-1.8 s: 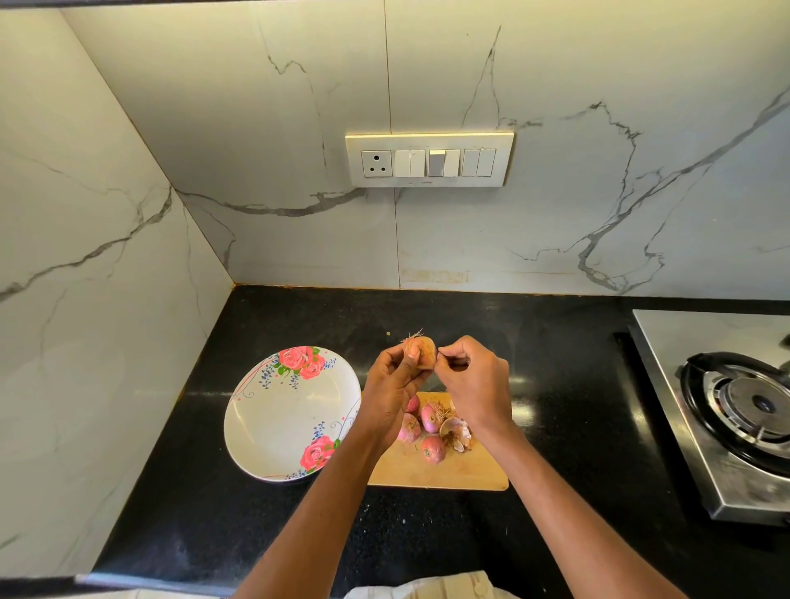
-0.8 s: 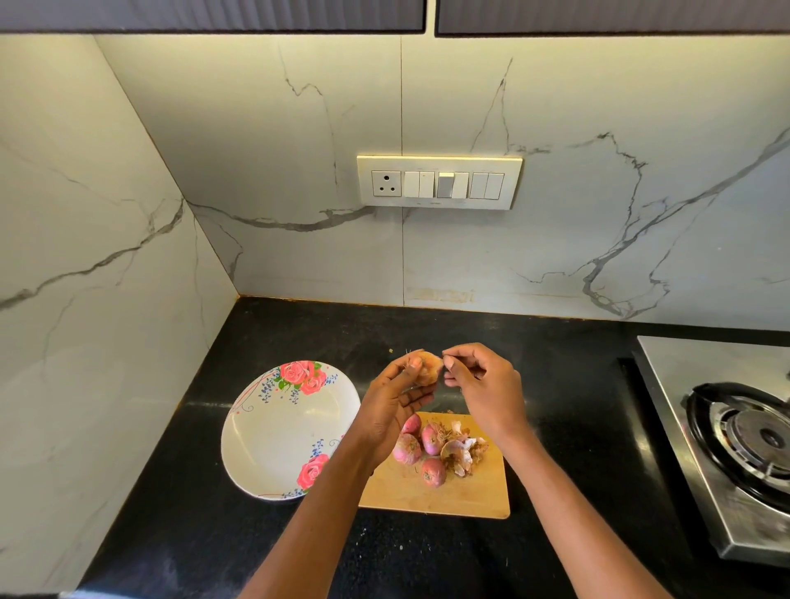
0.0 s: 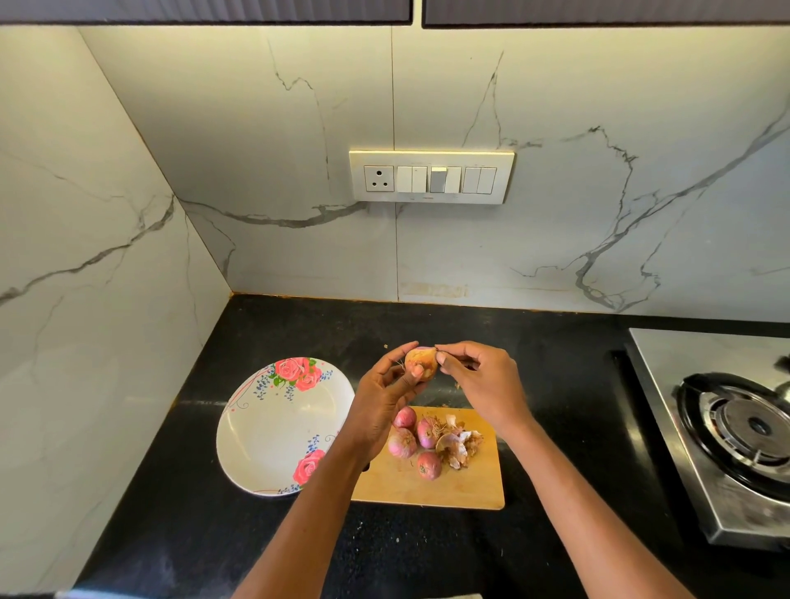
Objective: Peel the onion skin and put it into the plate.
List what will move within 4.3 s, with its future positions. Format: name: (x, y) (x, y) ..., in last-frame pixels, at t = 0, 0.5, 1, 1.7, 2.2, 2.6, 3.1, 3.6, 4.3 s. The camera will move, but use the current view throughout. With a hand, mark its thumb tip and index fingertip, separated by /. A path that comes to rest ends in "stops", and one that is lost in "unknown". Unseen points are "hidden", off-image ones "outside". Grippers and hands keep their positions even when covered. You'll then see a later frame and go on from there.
small red onion: (421, 362) (425, 361) (421, 356) (428, 358) (432, 357) (439, 355) (440, 362) (433, 358) (427, 358)
left hand: (422, 372)/(419, 347) (421, 365)/(423, 345) (425, 366)/(409, 340) (425, 364)/(425, 337) (413, 357)/(420, 351) (435, 356)/(430, 341) (420, 356)/(428, 350) stops
right hand: (441, 356)/(435, 347) (448, 352)/(442, 348) (452, 367)/(452, 356) (449, 353)/(444, 346) stops

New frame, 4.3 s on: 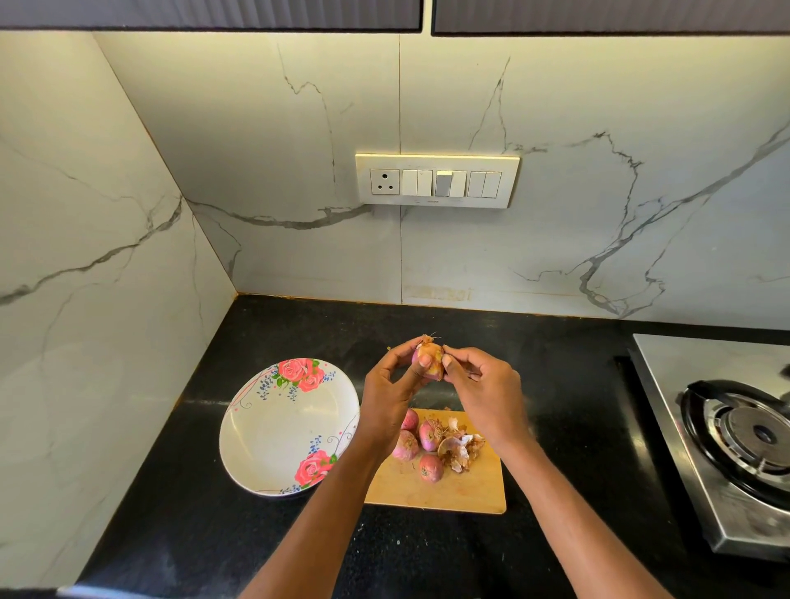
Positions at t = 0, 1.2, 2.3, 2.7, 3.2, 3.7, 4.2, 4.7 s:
small red onion: (430, 361) (428, 366) (419, 369) (421, 366) (427, 374) (425, 372) (412, 372) (419, 372)
left hand: (427, 356)/(425, 337) (423, 362)/(424, 346) (409, 365)/(413, 352) (415, 365)/(417, 349) (421, 369)/(427, 355) (420, 372)/(426, 358) (409, 365)/(405, 355) (420, 368)/(416, 354)
right hand: (445, 359)/(442, 349) (443, 367)/(442, 358) (465, 388)/(457, 407) (433, 383)/(435, 364) (427, 390)/(437, 373) (435, 383)/(439, 382) (442, 382)/(446, 372) (432, 379)/(435, 373)

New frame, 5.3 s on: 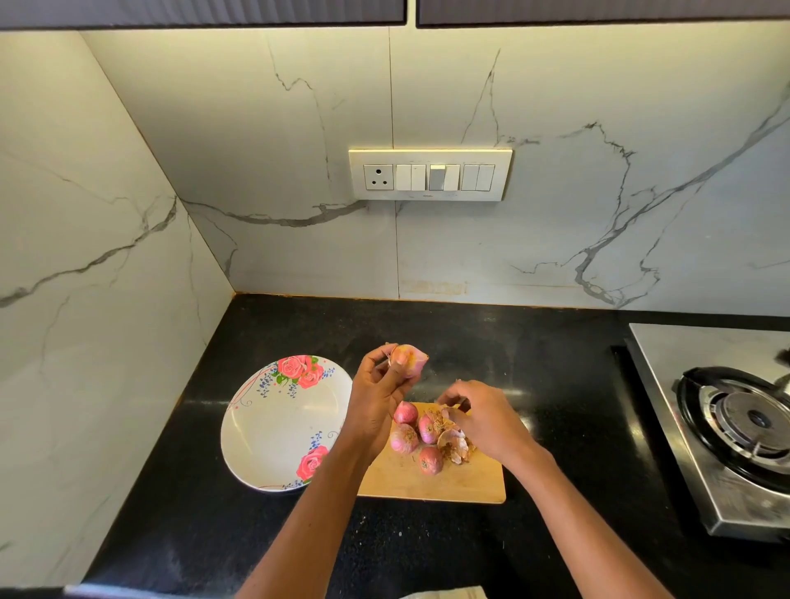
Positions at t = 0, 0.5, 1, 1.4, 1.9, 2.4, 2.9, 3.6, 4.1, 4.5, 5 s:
small red onion: (410, 362) (428, 360) (424, 367) (421, 371) (420, 369) (423, 373) (418, 379) (428, 384) (419, 375) (428, 361) (427, 362)
left hand: (409, 360)/(400, 346) (435, 368)/(415, 342) (429, 378)/(419, 352) (423, 381)/(419, 356) (421, 376)/(419, 351) (426, 377)/(425, 353) (427, 385)/(415, 360) (427, 393)/(421, 369) (420, 381)/(412, 361) (423, 357)/(430, 343) (423, 355)/(430, 342)
right hand: (444, 409)/(438, 401) (448, 358)/(442, 352) (444, 363)/(440, 361) (437, 368)/(440, 365) (433, 372)/(433, 360) (444, 372)/(441, 365) (437, 376)/(431, 361) (470, 374)/(462, 376) (462, 408)/(457, 395) (444, 368)/(438, 345) (446, 361)/(442, 345)

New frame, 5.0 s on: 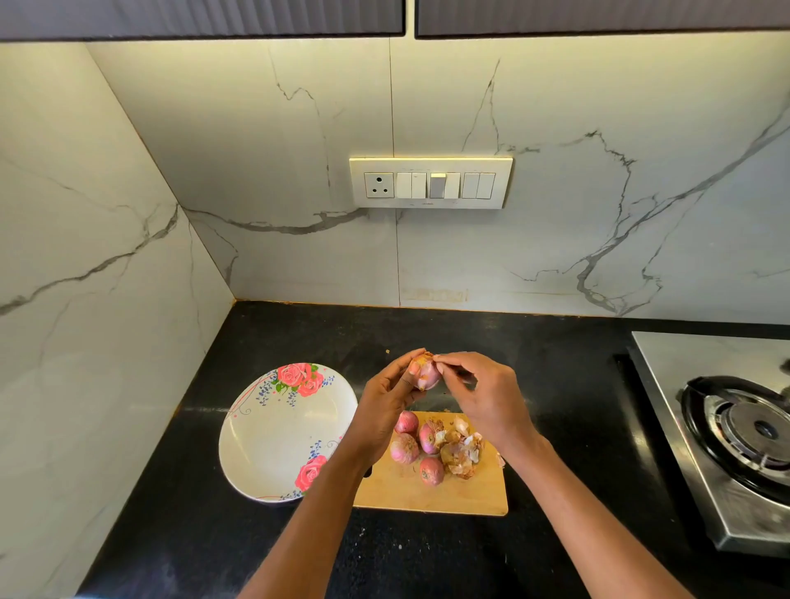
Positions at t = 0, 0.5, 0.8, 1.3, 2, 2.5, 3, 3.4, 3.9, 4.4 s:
left hand: (419, 365)/(427, 351) (413, 368)/(421, 352) (409, 372)/(418, 358) (416, 379)/(420, 366) (416, 370)/(405, 355) (427, 377)/(413, 360) (424, 380)/(412, 361) (427, 381)/(419, 366) (426, 389)/(417, 370) (409, 380)/(417, 368)
right hand: (443, 371)/(439, 354) (442, 364)/(440, 361) (454, 361)/(452, 360) (475, 357)/(473, 356) (423, 385)/(423, 361) (422, 387)/(432, 372) (438, 377)/(446, 376) (447, 383)/(448, 377) (466, 437)/(464, 427) (437, 383)/(434, 367)

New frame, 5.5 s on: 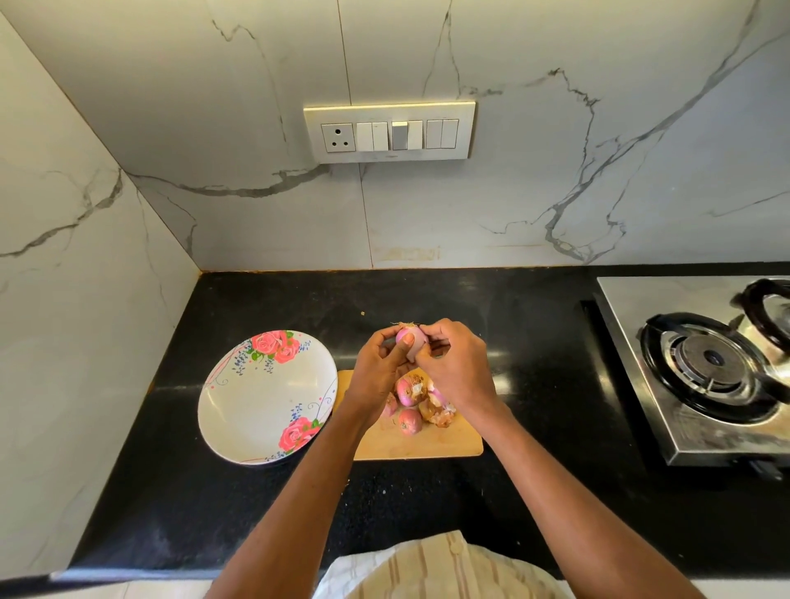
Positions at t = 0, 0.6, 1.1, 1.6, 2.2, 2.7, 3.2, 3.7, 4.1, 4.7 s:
small red onion: (411, 342) (410, 359) (399, 359) (408, 342) (415, 341) (389, 332) (396, 336) (416, 337) (382, 351) (369, 349)
left hand: (410, 334)/(409, 327) (406, 353)/(415, 345) (389, 355)/(397, 347) (396, 339)/(405, 336) (408, 336)/(420, 331) (375, 325)/(392, 325) (385, 327)/(401, 328) (410, 328)/(416, 331) (373, 339)/(386, 344) (354, 343)/(371, 341)
right hand: (411, 344)/(421, 335) (438, 342)/(432, 336) (437, 387)/(431, 377) (419, 337)/(411, 316) (430, 322)/(427, 326) (431, 375)/(422, 369) (410, 339)/(408, 323) (429, 342)/(431, 330) (393, 347)/(393, 344) (386, 335)/(383, 333)

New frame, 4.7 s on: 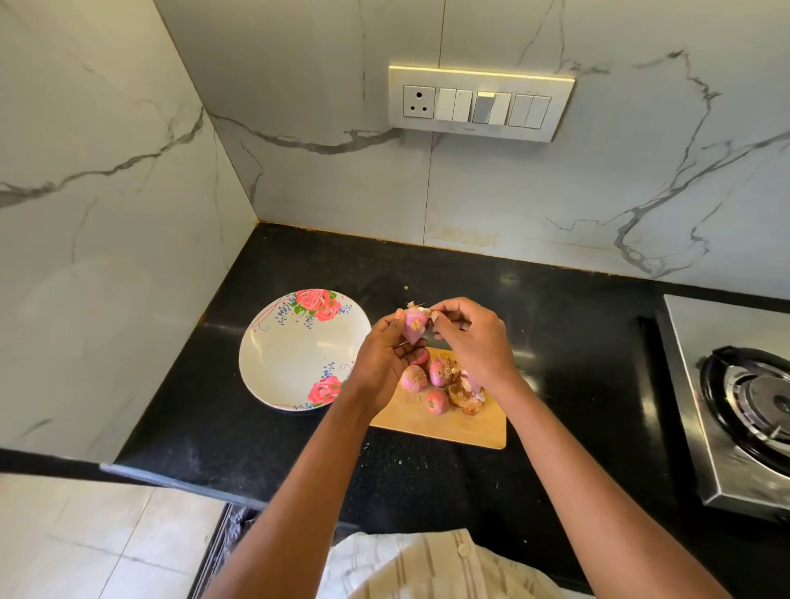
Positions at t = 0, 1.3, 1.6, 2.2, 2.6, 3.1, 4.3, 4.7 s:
small red onion: (415, 324) (444, 318) (440, 312) (444, 313) (442, 308) (437, 309) (445, 327) (437, 317)
left hand: (401, 315)/(416, 316) (437, 310)/(448, 315) (442, 315)/(442, 303) (452, 315)/(446, 300) (439, 310)/(439, 300) (428, 304)/(436, 302) (440, 319)/(447, 311) (439, 311)/(438, 301)
right hand: (435, 312)/(432, 310) (471, 352)/(467, 350) (457, 308)/(456, 303) (460, 313)/(458, 305) (474, 323)/(469, 313) (463, 314)/(459, 305) (483, 301)/(476, 305) (448, 316)/(445, 303)

